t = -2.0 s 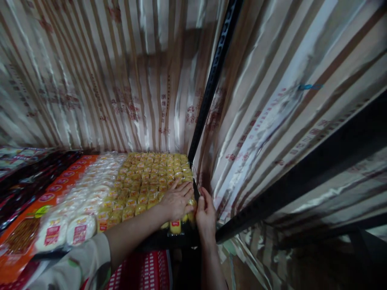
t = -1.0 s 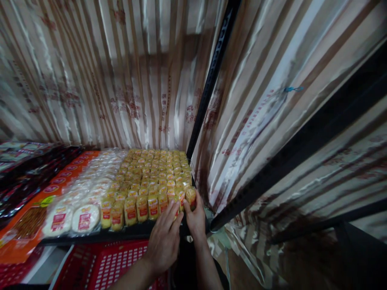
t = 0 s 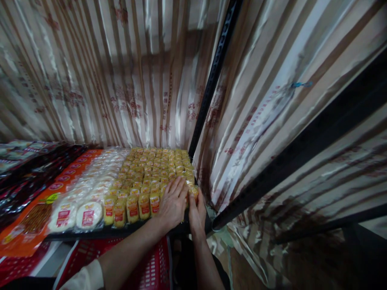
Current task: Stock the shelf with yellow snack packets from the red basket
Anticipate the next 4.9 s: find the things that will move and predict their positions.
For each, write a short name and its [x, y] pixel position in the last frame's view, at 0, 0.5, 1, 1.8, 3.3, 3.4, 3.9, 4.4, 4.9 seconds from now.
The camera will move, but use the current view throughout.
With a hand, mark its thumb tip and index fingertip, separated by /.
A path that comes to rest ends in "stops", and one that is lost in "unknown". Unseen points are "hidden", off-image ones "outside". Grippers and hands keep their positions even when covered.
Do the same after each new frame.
left hand: [183, 200]/[188, 189] [176, 219]/[184, 208] [174, 218]/[180, 209] [175, 216]/[183, 207] [177, 217]/[184, 209] [178, 217]/[185, 209] [184, 213]/[189, 203] stops

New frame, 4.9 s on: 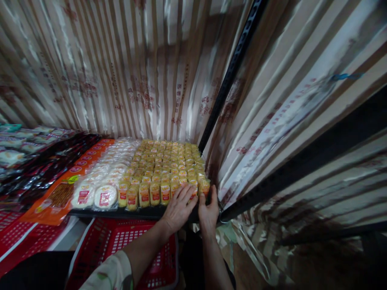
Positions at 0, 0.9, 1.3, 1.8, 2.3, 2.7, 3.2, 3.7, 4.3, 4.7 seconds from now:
left hand: [193, 205]/[197, 197] [192, 207]/[198, 201] [192, 206]/[198, 200] [193, 208]/[197, 201] [177, 210]/[185, 201] [163, 210]/[172, 199] [166, 210]/[173, 197] [181, 217]/[186, 203] [187, 211]/[188, 196] [187, 209]/[188, 195]
right hand: [203, 193]/[214, 185] [205, 200]/[203, 193] [204, 198]/[204, 189] [204, 198]/[203, 192] [204, 195]/[212, 188] stops

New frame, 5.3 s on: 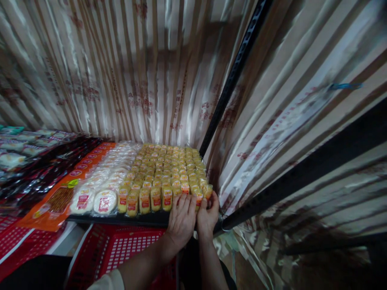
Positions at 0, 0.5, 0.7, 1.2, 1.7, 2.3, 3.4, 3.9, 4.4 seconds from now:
left hand: [194, 209]/[195, 197] [197, 202]/[197, 194] [196, 203]/[197, 200] [187, 195]/[188, 189] [187, 197]/[189, 191] [187, 206]/[192, 201] [184, 212]/[192, 202] [168, 217]/[176, 205] [169, 212]/[175, 203]
right hand: [206, 198]/[213, 191] [204, 196]/[213, 192] [205, 198]/[213, 192] [206, 197]/[213, 192] [205, 196]/[212, 191] [205, 196]/[213, 191] [197, 203]/[201, 201] [197, 202]/[198, 202] [195, 201]/[196, 202]

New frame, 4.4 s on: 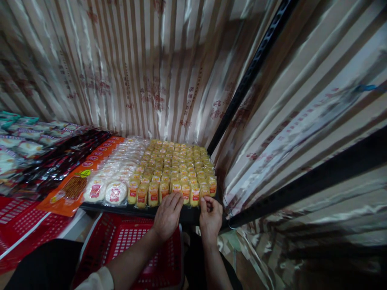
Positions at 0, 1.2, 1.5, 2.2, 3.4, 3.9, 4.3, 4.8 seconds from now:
left hand: [177, 208]/[184, 199] [176, 210]/[183, 200] [175, 208]/[181, 198] [168, 210]/[174, 200] [153, 206]/[158, 191] [152, 205]/[151, 188] [150, 199]/[150, 183] [150, 201]/[153, 185]
right hand: [204, 198]/[204, 199] [207, 200]/[207, 198] [209, 200]/[210, 196] [183, 202]/[181, 193] [176, 198]/[174, 189] [175, 195]/[173, 188] [177, 196]/[173, 189] [198, 198]/[197, 191]

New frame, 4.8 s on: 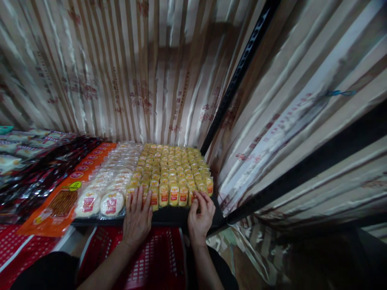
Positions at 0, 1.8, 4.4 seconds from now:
left hand: [149, 208]/[151, 191] [61, 164]/[74, 150] [107, 141]/[121, 142]
right hand: [197, 200]/[195, 193] [160, 207]/[164, 194] [120, 212]/[113, 204]

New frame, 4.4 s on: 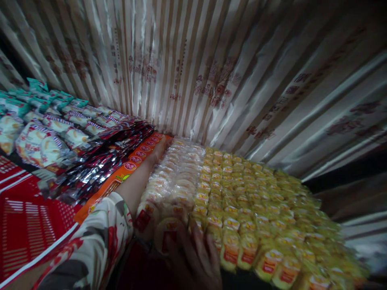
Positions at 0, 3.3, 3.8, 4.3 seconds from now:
right hand: [177, 254]/[170, 238] [174, 245]/[169, 231] stops

